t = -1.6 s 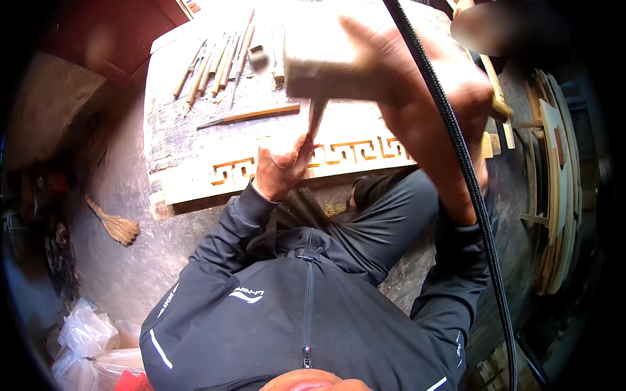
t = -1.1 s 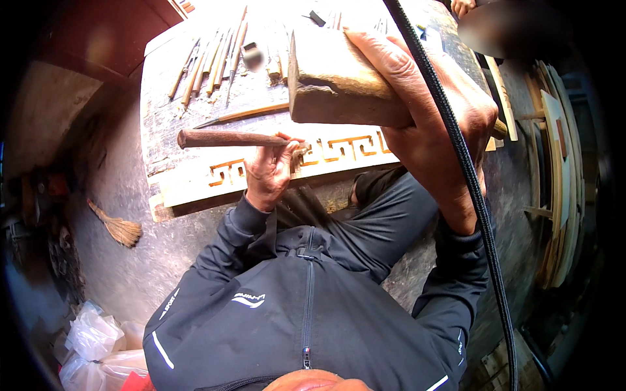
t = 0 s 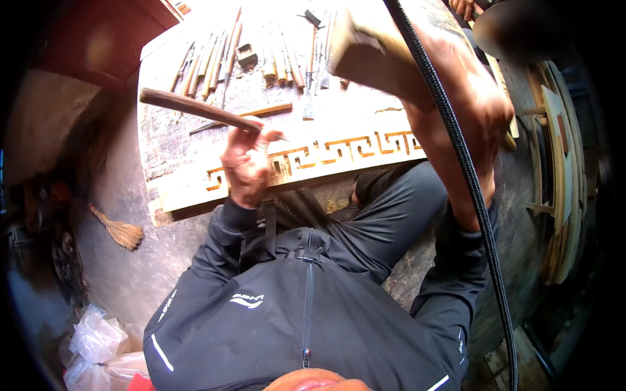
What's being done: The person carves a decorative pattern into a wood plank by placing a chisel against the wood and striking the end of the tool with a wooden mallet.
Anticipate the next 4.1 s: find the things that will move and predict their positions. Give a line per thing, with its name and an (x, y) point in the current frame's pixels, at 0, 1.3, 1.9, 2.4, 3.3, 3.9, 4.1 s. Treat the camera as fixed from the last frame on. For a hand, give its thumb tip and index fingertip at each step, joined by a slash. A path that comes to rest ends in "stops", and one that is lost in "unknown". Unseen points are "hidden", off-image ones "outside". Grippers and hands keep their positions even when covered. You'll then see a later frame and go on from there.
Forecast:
wooden mallet: (401, 70) (399, 142) stops
wide flat chisel with reddish-brown handle: (220, 115) (296, 127) stops
narrow chisel with brown wooden handle: (249, 113) (249, 113) (249, 113) (237, 116) (202, 32) (197, 85) (210, 132)
left hand: (268, 130)/(261, 121) (193, 108)/(192, 114) (261, 146)/(252, 138) (228, 118)/(224, 116) (216, 43)/(219, 41) (248, 104)/(240, 93) (264, 149)/(259, 139)
right hand: (408, 78)/(389, 26) (398, 141)/(400, 114) (399, 140)/(400, 114) (394, 139)/(401, 116) (399, 145)/(397, 117) (393, 140)/(402, 116) (395, 140)/(401, 113)

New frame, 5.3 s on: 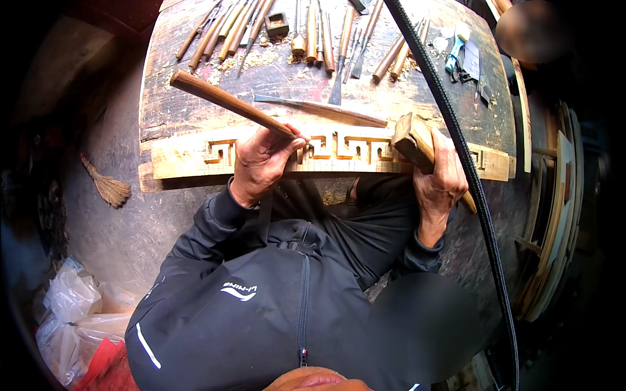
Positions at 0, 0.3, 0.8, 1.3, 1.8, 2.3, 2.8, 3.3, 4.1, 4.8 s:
wooden mallet: (425, 154) (425, 151) (409, 132) (388, 103) (451, 80) (420, 107) (407, 98) (405, 107) (377, 77) (407, 93)
narrow chisel with brown wooden handle: (245, 110) (251, 114) (254, 118) (299, 120) (311, 102) (232, 104) (251, 100) (248, 104) (273, 116) (228, 112)
left hand: (300, 142)/(298, 130) (302, 144)/(302, 133) (302, 142)/(301, 133) (309, 141)/(309, 133) (307, 143)/(312, 126) (282, 133)/(279, 123) (293, 134)/(294, 123) (297, 138)/(295, 126) (304, 142)/(303, 135) (289, 132)/(286, 125)
right hand: (422, 152)/(436, 127) (421, 150)/(435, 125) (412, 135)/(418, 101) (402, 97)/(382, 2) (430, 77)/outside (426, 110)/(428, 36) (430, 103)/(420, 45) (401, 114)/(388, 44) (356, 113)/(332, 60) (385, 120)/(404, 86)

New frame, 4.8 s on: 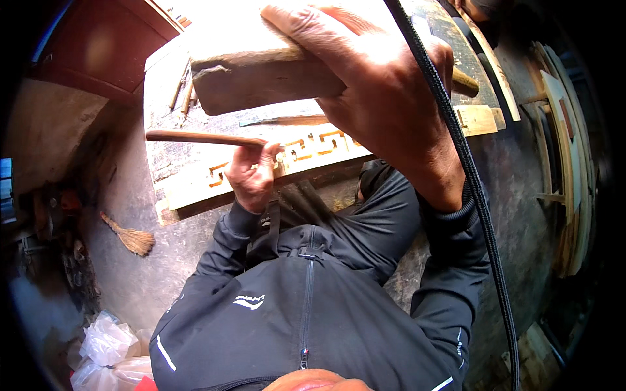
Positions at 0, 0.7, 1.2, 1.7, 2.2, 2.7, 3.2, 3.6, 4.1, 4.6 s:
wooden mallet: (308, 70) (312, 79) (307, 84) (268, 94) (240, 81) (282, 70) (310, 96) (299, 99) (295, 102) (287, 109)
narrow chisel with brown wooden handle: (217, 140) (221, 160) (223, 161) (220, 150) (217, 138) (230, 136) (212, 146) (208, 143) (195, 146) (170, 148)
left hand: (272, 145)/(268, 140) (277, 156)/(270, 150) (275, 155)/(270, 149) (280, 165)/(267, 146) (271, 159)/(272, 144) (280, 152)/(280, 145) (266, 149)/(256, 140) (275, 151)/(268, 143) stops
right hand: (307, 97)/(296, 66) (305, 102)/(307, 84) (305, 103)/(313, 91) (220, 115)/(226, 101) (237, 81)/(231, 68) (264, 80)/(262, 66) (318, 102)/(283, 46) (311, 104)/(274, 54) (296, 104)/(259, 57) (289, 110)/(254, 60)

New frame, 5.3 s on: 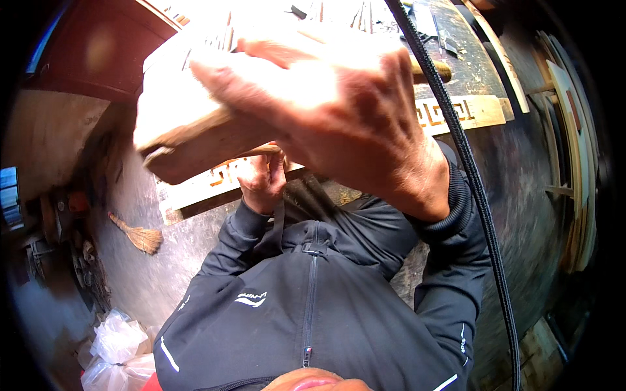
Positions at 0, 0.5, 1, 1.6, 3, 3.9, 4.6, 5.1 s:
wooden mallet: (259, 108) (280, 95) (294, 69) (297, 82) (253, 38) (307, 63) (298, 65) (280, 54)
narrow chisel with brown wooden handle: (254, 152) (261, 138) (267, 125) (288, 153) (268, 112) (231, 145) (232, 148) (265, 124)
left hand: (276, 154)/(276, 143) (283, 152)/(280, 145) (292, 145)/(286, 140) (288, 151)/(287, 144) (291, 142)/(287, 135) (279, 151)/(274, 139) (277, 152)/(276, 140) (288, 145)/(289, 137)
right hand: (271, 117)/(210, 72) (266, 120)/(268, 87) (283, 64)/(251, 39) (310, 86)/(244, 36) (281, 61)/(201, 28) (326, 69)/(261, 20) (319, 71)/(253, 27) (304, 64)/(222, 29)

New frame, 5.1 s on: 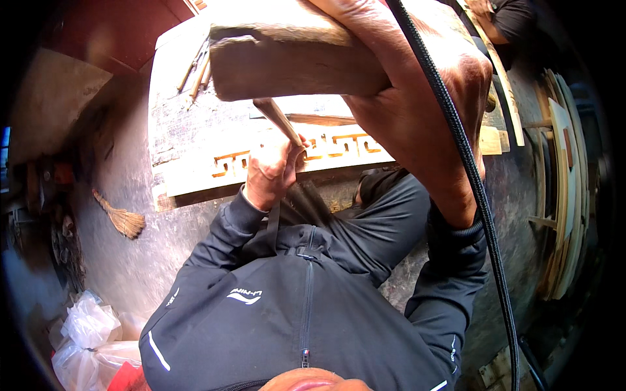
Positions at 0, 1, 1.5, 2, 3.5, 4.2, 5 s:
wooden mallet: (333, 59) (405, 86) (385, 93) (432, 121) (444, 173) stops
narrow chisel with brown wooden handle: (281, 122) (229, 122) (252, 130) (268, 95) (245, 119) (233, 119) (265, 100)
left hand: (300, 147)/(303, 139) (281, 149)/(273, 138) (293, 149)/(289, 141) (297, 140)/(294, 133) (290, 151)/(285, 136) (279, 135)/(273, 127) (303, 134)/(300, 121)
right hand: (347, 73)/(289, 17) (404, 98)/(397, 44) (382, 107)/(374, 52) (431, 131)/(441, 90) (435, 166)/(459, 155) stops

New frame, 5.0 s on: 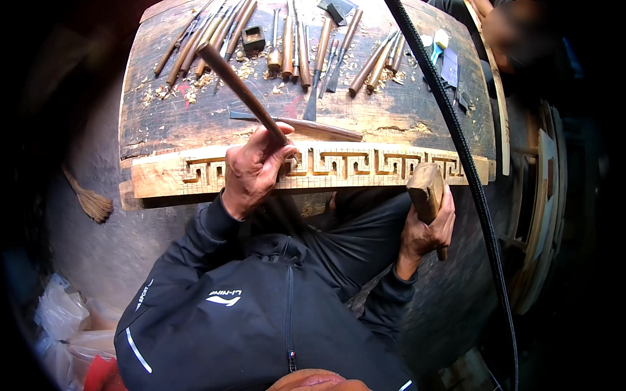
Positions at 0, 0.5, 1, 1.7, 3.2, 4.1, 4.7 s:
wooden mallet: (430, 200) (430, 201) (430, 200) (439, 159) (432, 155) (421, 166) (419, 168)
narrow chisel with brown wooden handle: (250, 101) (274, 80) (277, 76) (301, 85) (294, 95) (227, 16) (221, 36)
left hand: (289, 145)/(287, 130) (293, 137)/(294, 129) (294, 136)/(297, 130) (301, 138)/(300, 131) (301, 143)/(294, 138) (247, 24)/(242, 22) (266, 65)/(266, 59)
right hand: (423, 191)/(448, 185) (423, 192)/(448, 184) (423, 192)/(447, 186) (427, 156)/(450, 130) (420, 147)/(431, 114) (405, 157)/(429, 138) (406, 164)/(423, 141)

